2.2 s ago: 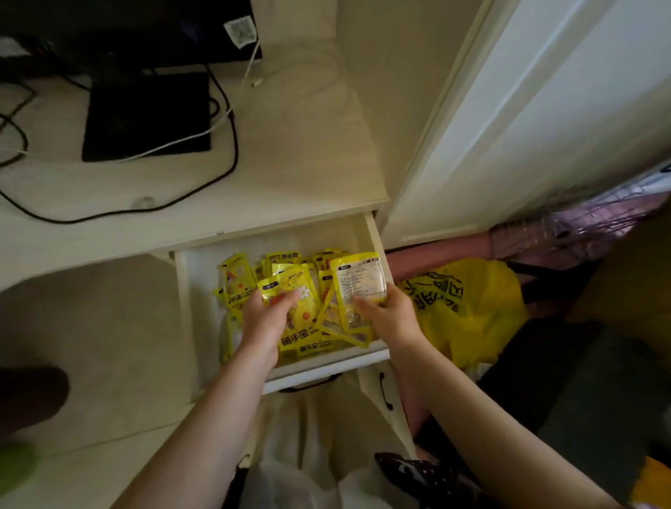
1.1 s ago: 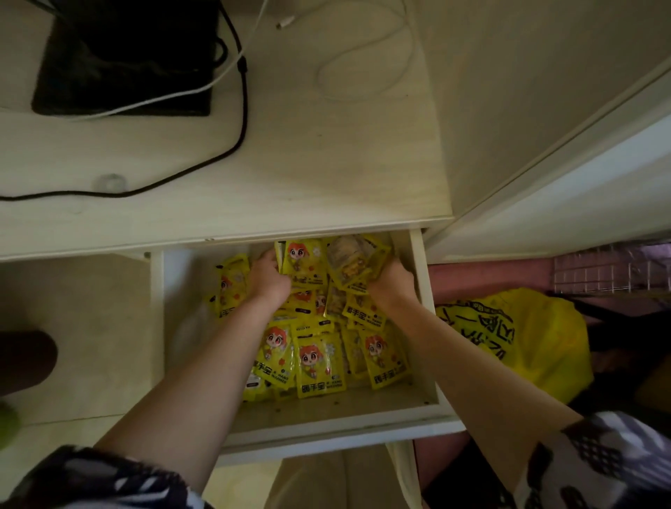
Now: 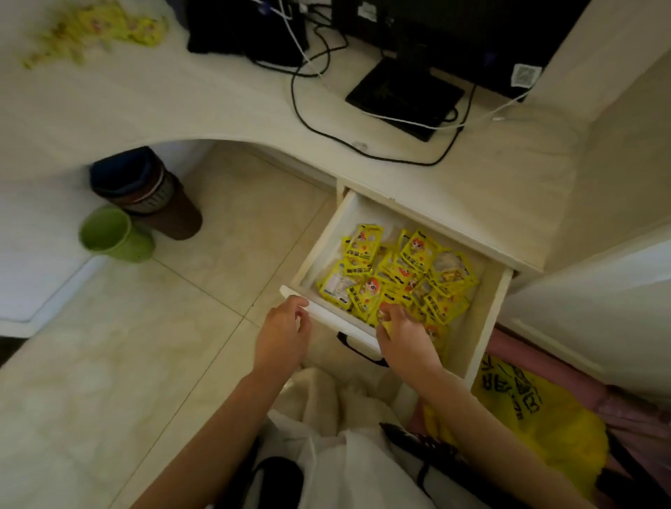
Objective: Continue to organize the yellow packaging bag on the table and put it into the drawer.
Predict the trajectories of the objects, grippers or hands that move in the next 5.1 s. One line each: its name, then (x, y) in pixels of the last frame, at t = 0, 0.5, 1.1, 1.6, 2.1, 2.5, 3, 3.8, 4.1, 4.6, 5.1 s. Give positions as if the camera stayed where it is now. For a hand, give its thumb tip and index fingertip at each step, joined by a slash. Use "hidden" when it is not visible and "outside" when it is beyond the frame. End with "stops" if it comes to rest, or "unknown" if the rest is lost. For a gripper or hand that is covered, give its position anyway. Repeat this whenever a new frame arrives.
stack of yellow packets, label side up: hidden (89, 52) (89, 52) (89, 52) (89, 52) (89, 52) (89, 52) (92, 57) (70, 56) (30, 50) (40, 60)
stack of yellow cartoon packets: (147, 30) (147, 30) (147, 30) (147, 30) (147, 30) (147, 30) (147, 30) (148, 34) (143, 35) (121, 19) (116, 25)
left hand: (304, 314)/(308, 303) (167, 322)/(170, 310) (57, 244)/(63, 236) (54, 138)/(58, 136) (44, 81)/(48, 79) (46, 61)/(53, 61) (61, 47)/(66, 48) (93, 58)/(81, 47) (70, 57)/(58, 49) (30, 52)/(16, 44) (41, 63)/(27, 53)
right hand: (380, 322)/(382, 306) (236, 303)/(239, 288) (119, 223)/(126, 212) (99, 121)/(106, 117) (86, 57)/(94, 55) (89, 39)/(98, 39) (126, 29)/(135, 32) (146, 39)/(167, 28) (144, 38)/(154, 34) (119, 14)/(135, 18) (114, 23)/(120, 24)

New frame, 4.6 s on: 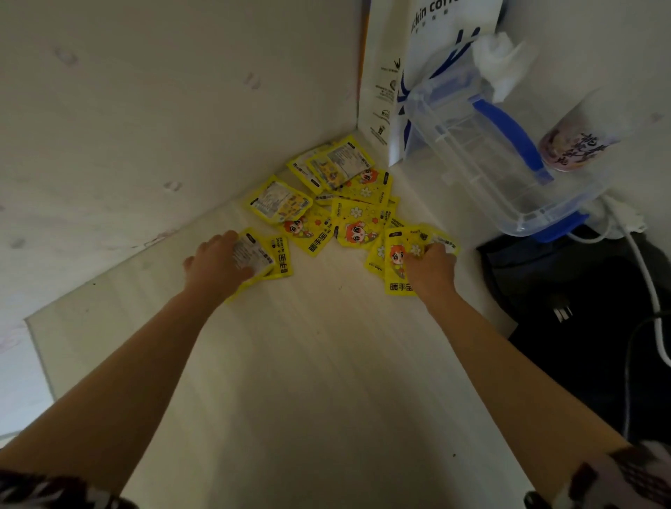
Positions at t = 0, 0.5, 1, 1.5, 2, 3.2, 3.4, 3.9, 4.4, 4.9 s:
stack of yellow packets, label side up: (252, 259) (257, 268) (258, 253) (284, 199) (283, 217) (297, 411) (300, 436) outside outside outside
stack of yellow cartoon packets: (407, 259) (391, 258) (407, 265) (433, 269) (425, 268) (435, 411) (435, 447) outside outside outside
left hand: (253, 270)/(236, 244) (259, 282)/(243, 249) (258, 266)/(243, 240) (280, 216)/(273, 192) (283, 230)/(287, 193) (310, 400)/(300, 390) (315, 424)/(304, 412) outside/(261, 495) outside outside
right hand: (408, 251)/(423, 251) (390, 255)/(392, 245) (404, 259)/(412, 246) (439, 266)/(462, 246) (425, 264)/(459, 254) (432, 401)/(460, 379) (431, 432)/(464, 411) outside outside outside

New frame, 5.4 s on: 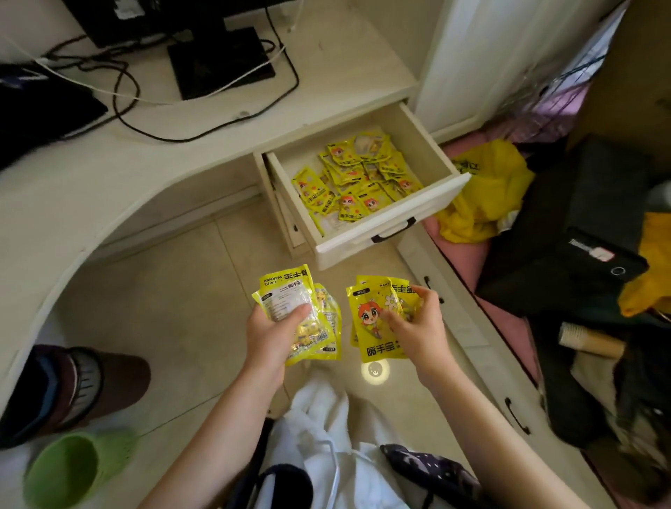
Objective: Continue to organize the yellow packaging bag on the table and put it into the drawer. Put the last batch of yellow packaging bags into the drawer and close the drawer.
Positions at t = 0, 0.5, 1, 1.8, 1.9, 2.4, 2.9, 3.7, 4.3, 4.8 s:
stack of yellow packets, label side up: (298, 315) (318, 232) (331, 189) (315, 177) (311, 174) (310, 178) (312, 180) (312, 180) (312, 180) hidden
stack of yellow cartoon packets: (383, 318) (394, 227) (397, 176) (354, 152) (347, 150) (342, 155) (342, 155) (342, 155) (342, 155) hidden
left hand: (309, 308)/(292, 299) (330, 219)/(315, 215) (341, 167)/(321, 175) (323, 154)/(300, 174) (318, 151)/(295, 171) (311, 177)/(293, 175) (335, 179)/(324, 177) (295, 299)/(289, 296) (144, 398)/(137, 395) outside
right hand: (384, 309)/(408, 287) (392, 216)/(414, 202) (393, 162)/(412, 150) (349, 139)/(361, 134) (344, 138)/(355, 135) (362, 144)/(364, 135) (381, 145)/(375, 140) (311, 236)/(299, 236) (176, 302)/(165, 299) (25, 285)/(20, 283)

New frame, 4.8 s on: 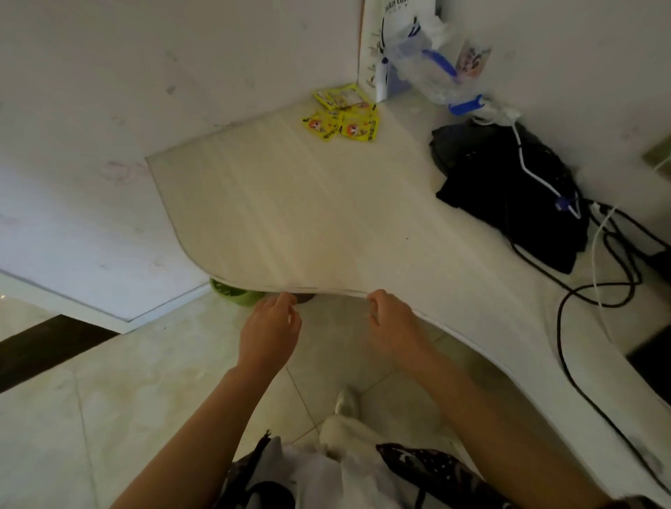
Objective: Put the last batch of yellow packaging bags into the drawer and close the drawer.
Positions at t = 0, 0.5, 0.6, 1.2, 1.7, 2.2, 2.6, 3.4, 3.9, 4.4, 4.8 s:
bunch of yellow cartoon packets: (322, 125) (322, 125) (322, 125) (322, 125) (327, 127) (319, 139) (308, 131) (332, 107) (332, 109) (334, 124) (324, 127)
fanned bunch of yellow cartoon packets: (359, 125) (359, 125) (359, 125) (359, 125) (356, 122) (356, 138) (361, 129) (353, 106) (365, 108) (366, 134) (372, 132)
left hand: (294, 309)/(294, 302) (297, 206)/(298, 203) (295, 190)/(296, 186) (308, 131)/(312, 129) (316, 115)/(329, 105) (316, 132)/(320, 115) (313, 124)/(304, 116) (331, 103)/(323, 93) (325, 107)/(320, 99) (331, 121)/(326, 113) (327, 123)/(316, 107)
right hand: (369, 309)/(370, 296) (363, 201)/(363, 195) (362, 187)/(363, 182) (363, 124)/(364, 121) (356, 113)/(360, 104) (360, 130)/(359, 117) (354, 120)/(364, 115) (350, 88)/(356, 96) (364, 93)/(371, 97) (367, 114)/(373, 117) (368, 114)/(380, 107)

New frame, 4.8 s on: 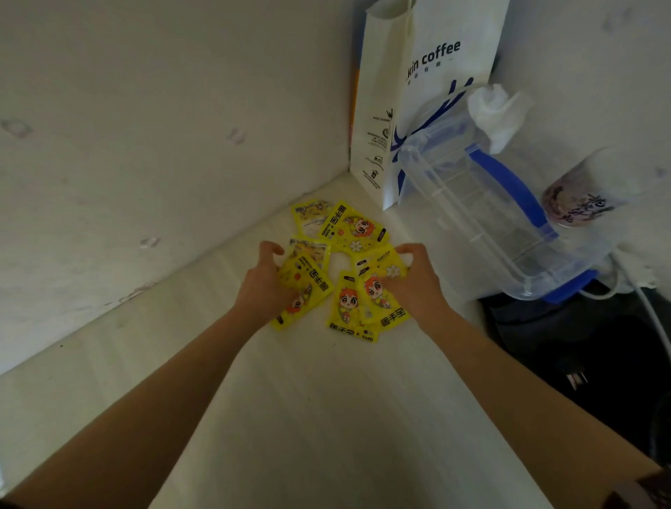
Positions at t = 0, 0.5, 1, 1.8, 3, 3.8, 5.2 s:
bunch of yellow cartoon packets: (300, 281) (303, 216) (315, 214) (287, 286) (294, 405) outside hidden
fanned bunch of yellow cartoon packets: (382, 289) (368, 225) (367, 236) (385, 307) (385, 396) outside hidden
left hand: (304, 288)/(283, 256) (312, 224)/(305, 217) (323, 222)/(314, 214) (294, 286)/(288, 279) (297, 394)/(291, 374) outside unknown
right hand: (375, 274)/(395, 250) (369, 221)/(375, 220) (369, 229)/(378, 226) (393, 302)/(391, 292) (393, 376)/(385, 359) outside unknown

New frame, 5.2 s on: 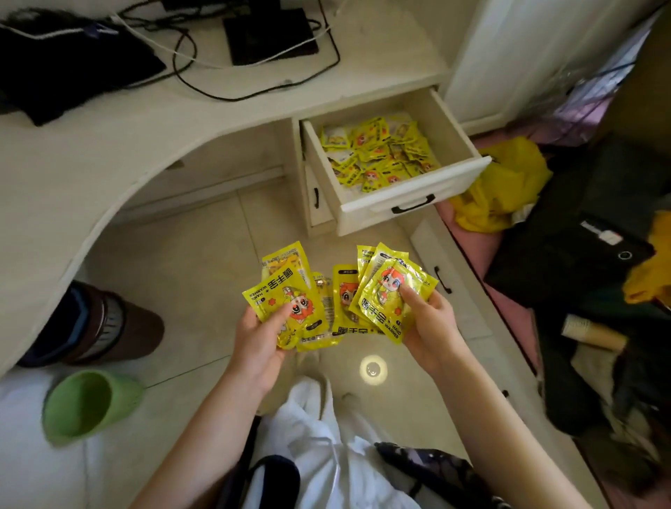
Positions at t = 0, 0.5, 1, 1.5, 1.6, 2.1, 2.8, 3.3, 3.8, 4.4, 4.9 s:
white drawer with black handle: (386, 160) (386, 160) (386, 160) (386, 160) (386, 160) (386, 160) (386, 160) (391, 161) (384, 155) (374, 143) (368, 134)
bunch of yellow cartoon packets: (290, 299) (381, 180) (422, 102) (415, 94) (402, 96) (376, 123) (390, 100) (390, 100) (390, 100) (390, 100) hidden
fanned bunch of yellow cartoon packets: (386, 292) (467, 179) (493, 89) (456, 81) (439, 85) (412, 106) (424, 88) (424, 88) (424, 88) (424, 88) hidden
left hand: (292, 305)/(285, 290) (366, 206)/(356, 201) (402, 145)/(390, 140) (401, 134)/(384, 138) (391, 133)/(372, 139) (360, 162)/(348, 158) (378, 170)/(378, 171) (378, 193)/(376, 198) (371, 181)/(368, 177) (354, 146)/(351, 146) (342, 123)/(338, 125)
right hand: (400, 287)/(394, 281) (465, 203)/(458, 202) (485, 123)/(480, 126) (444, 107)/(442, 109) (428, 108)/(426, 110) (423, 130)/(419, 134) (458, 139)/(453, 148) (463, 148)/(462, 161) (456, 148)/(454, 155) (433, 127)/(430, 133) (420, 105)/(416, 105)

